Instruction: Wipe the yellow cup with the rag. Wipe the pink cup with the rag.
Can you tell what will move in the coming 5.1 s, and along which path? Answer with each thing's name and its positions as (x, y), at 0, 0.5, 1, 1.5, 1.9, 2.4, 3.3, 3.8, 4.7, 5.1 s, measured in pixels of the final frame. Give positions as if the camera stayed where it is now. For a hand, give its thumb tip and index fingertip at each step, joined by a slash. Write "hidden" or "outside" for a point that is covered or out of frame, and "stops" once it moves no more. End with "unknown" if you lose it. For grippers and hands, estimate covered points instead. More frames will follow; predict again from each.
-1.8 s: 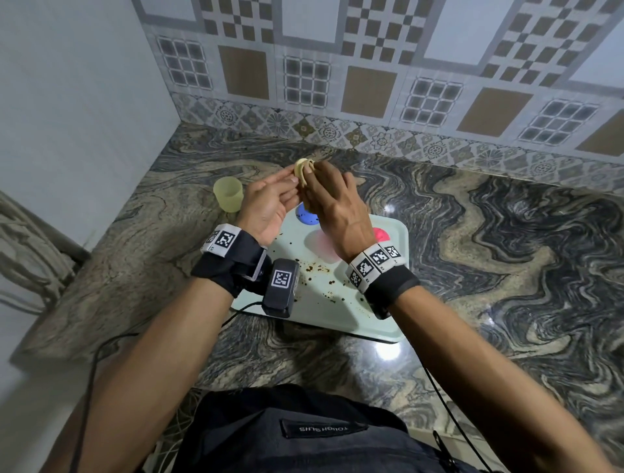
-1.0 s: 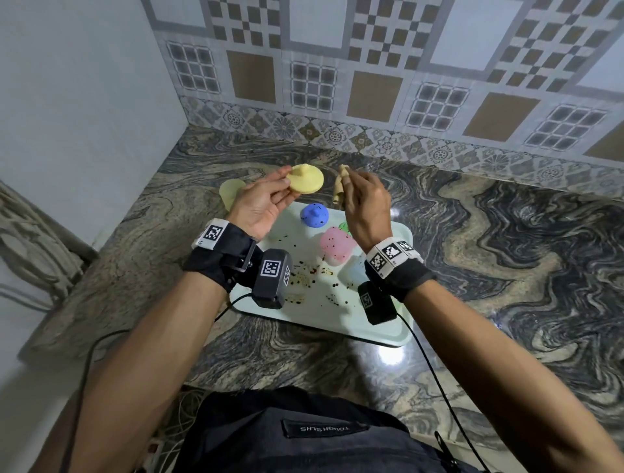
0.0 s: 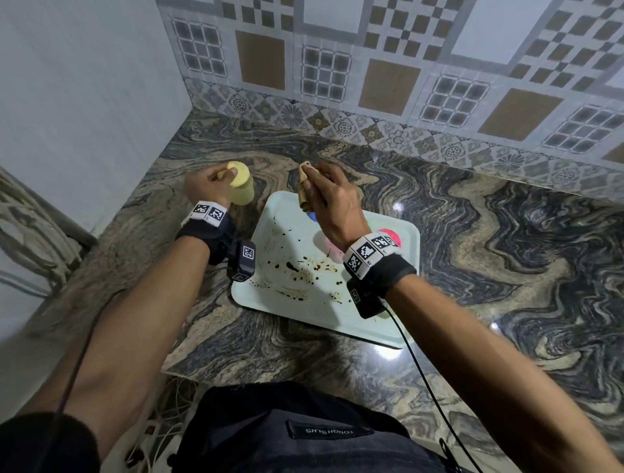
tan rag: (304, 185) (306, 186) (303, 188) (319, 180) (353, 188) (387, 220) (379, 188) (370, 180) (365, 184) (370, 187)
pink cup: (331, 247) (331, 247) (331, 247) (331, 247) (331, 247) (352, 240) (360, 208) (359, 200) (349, 193) (352, 185)
left hand: (236, 170)/(228, 165) (240, 175)/(234, 172) (242, 174)/(236, 172) (243, 171)/(230, 176) (303, 206)/(301, 193) (359, 254)/(339, 227) (346, 228)/(345, 187) (348, 222)/(346, 179) (335, 218)/(336, 176) (343, 206)/(334, 165)
right hand: (311, 182)/(307, 170) (313, 183)/(310, 172) (308, 187)/(305, 175) (322, 180)/(318, 168) (357, 186)/(353, 174) (393, 217)/(391, 205) (387, 190)/(385, 170) (382, 197)/(377, 167) (375, 195)/(367, 175) (376, 194)/(370, 172)

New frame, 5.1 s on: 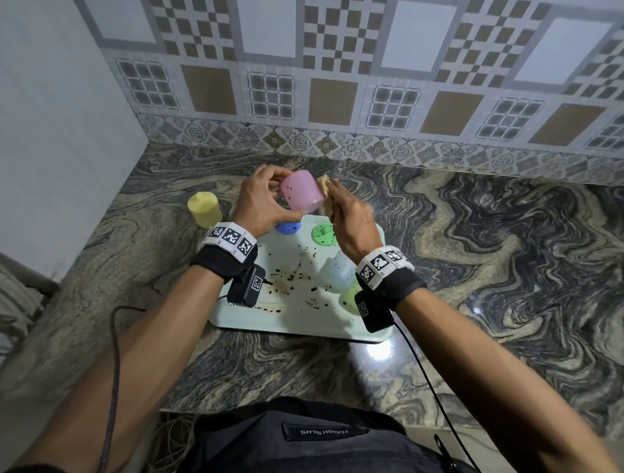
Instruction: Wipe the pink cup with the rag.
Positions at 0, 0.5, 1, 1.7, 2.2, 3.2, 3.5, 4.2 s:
tan rag: (325, 193) (332, 179) (322, 180) (321, 174) (326, 176) (318, 158) (309, 156) (333, 162)
pink cup: (302, 192) (299, 193) (307, 192) (303, 173) (304, 178) (302, 170) (295, 169) (305, 176)
left hand: (303, 214)/(289, 177) (299, 215)/(285, 179) (299, 203)/(284, 169) (292, 168)/(293, 174) (304, 201)/(289, 166) (309, 201)/(289, 159) (308, 197)/(291, 150) (310, 205)/(291, 159)
right hand: (331, 198)/(324, 179) (346, 185)/(332, 173) (326, 180)/(317, 166) (326, 166)/(317, 151) (330, 179)/(321, 160) (329, 172)/(321, 144) (312, 172)/(313, 144) (342, 164)/(336, 150)

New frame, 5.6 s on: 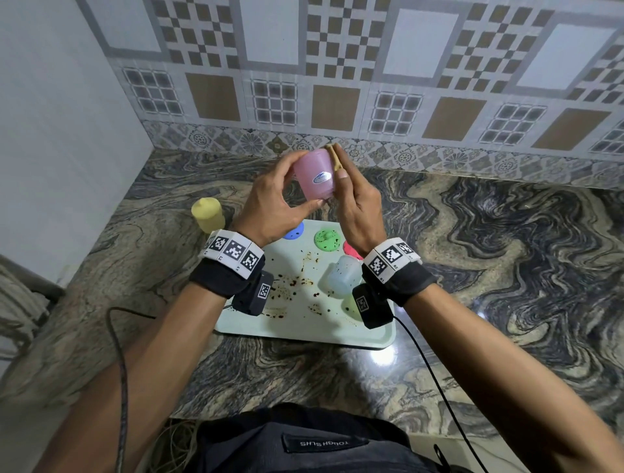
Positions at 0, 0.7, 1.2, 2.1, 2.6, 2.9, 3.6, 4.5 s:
tan rag: (336, 162) (338, 164) (339, 153) (342, 151) (336, 152) (340, 147) (335, 150) (330, 147)
left hand: (323, 204)/(305, 156) (328, 208)/(310, 154) (328, 205)/(303, 139) (335, 201)/(314, 146) (335, 201)/(312, 146) (326, 203)/(307, 139) (332, 208)/(315, 146) (330, 205)/(308, 159)
right hand: (339, 169)/(335, 145) (345, 176)/(339, 151) (343, 165)/(337, 139) (352, 163)/(342, 137) (345, 167)/(338, 140) (349, 162)/(345, 135) (347, 163)/(337, 138) (337, 155)/(330, 136)

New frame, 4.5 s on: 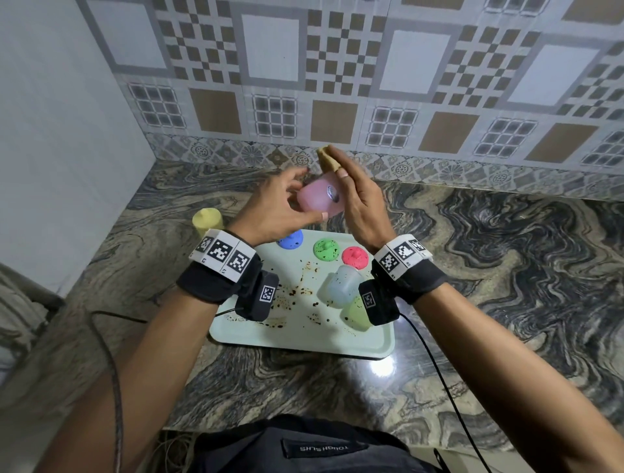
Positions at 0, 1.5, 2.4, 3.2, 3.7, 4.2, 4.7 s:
tan rag: (329, 160) (335, 164) (331, 155) (348, 146) (339, 145) (341, 144) (347, 142)
pink cup: (321, 196) (308, 175) (308, 174) (316, 156) (311, 161) (312, 159) (317, 151)
left hand: (329, 216)/(308, 172) (320, 197)/(301, 164) (317, 189)/(305, 165) (325, 176)/(313, 136) (324, 178)/(310, 148) (313, 163)/(312, 138) (328, 171)/(310, 133)
right hand: (336, 167)/(329, 149) (338, 173)/(350, 145) (341, 173)/(341, 147) (344, 159)/(354, 135) (339, 159)/(348, 135) (336, 166)/(345, 141) (346, 159)/(359, 130)

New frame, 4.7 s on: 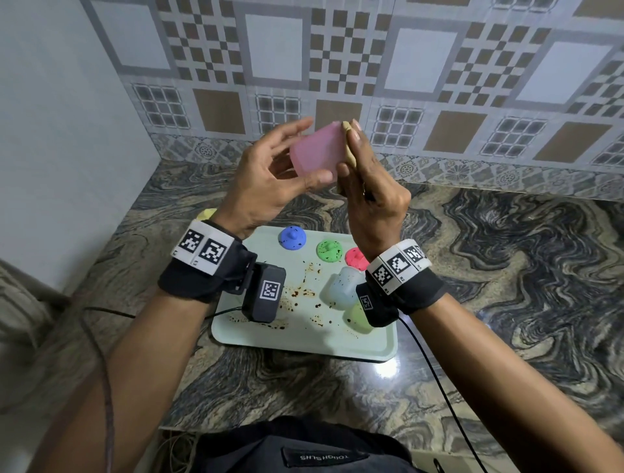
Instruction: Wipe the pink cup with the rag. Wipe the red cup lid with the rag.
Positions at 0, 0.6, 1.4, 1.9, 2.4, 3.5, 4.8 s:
tan rag: (349, 143) (345, 145) (326, 151) (285, 187) (264, 205) (319, 198) (405, 236)
pink cup: (319, 153) (316, 159) (295, 167) (267, 211) (209, 273) hidden (204, 250)
red cup lid: (356, 258) (356, 258) (356, 258) (356, 258) (356, 258) (356, 258) (379, 236)
left hand: (329, 173)/(312, 135) (328, 182)/(314, 156) (308, 191)/(292, 143) (260, 214)/(264, 207) (214, 279)/(199, 274) (236, 228)/(216, 222) (368, 256)/(364, 232)
right hand: (348, 161)/(361, 131) (346, 159)/(356, 130) (325, 165)/(333, 139) (290, 198)/(283, 172) (262, 193)/(254, 198) (319, 183)/(312, 185) (407, 224)/(405, 220)

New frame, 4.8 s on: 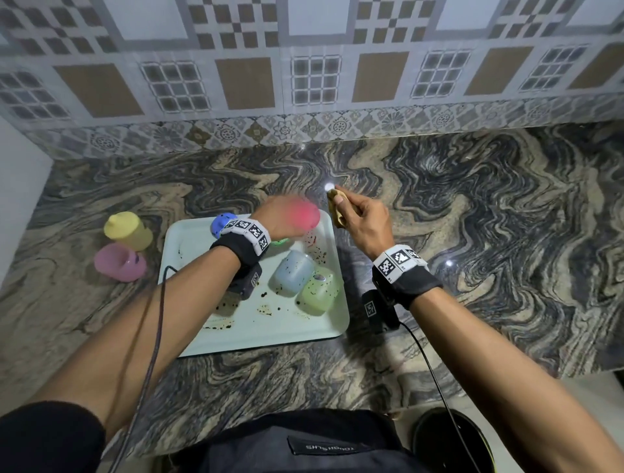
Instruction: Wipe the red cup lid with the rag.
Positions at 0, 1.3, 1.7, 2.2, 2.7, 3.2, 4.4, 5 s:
tan rag: (336, 206) (284, 171) (272, 177) (271, 182) (288, 191) (284, 176) (269, 150) (258, 139)
red cup lid: (303, 215) (252, 182) (252, 180) (255, 179) (260, 188) (258, 184) (237, 193) (248, 194)
left hand: (306, 232)/(299, 206) (261, 186)/(267, 171) (256, 184)/(264, 172) (260, 184)/(259, 171) (264, 186)/(262, 171) (259, 183)/(262, 164) (234, 190)/(239, 170) (245, 185)/(250, 164)
right hand: (335, 194)/(335, 189) (275, 205)/(274, 177) (289, 208)/(268, 182) (275, 208)/(271, 182) (290, 189)/(286, 168) (286, 189)/(281, 162) (276, 172)/(270, 148) (264, 157)/(261, 138)

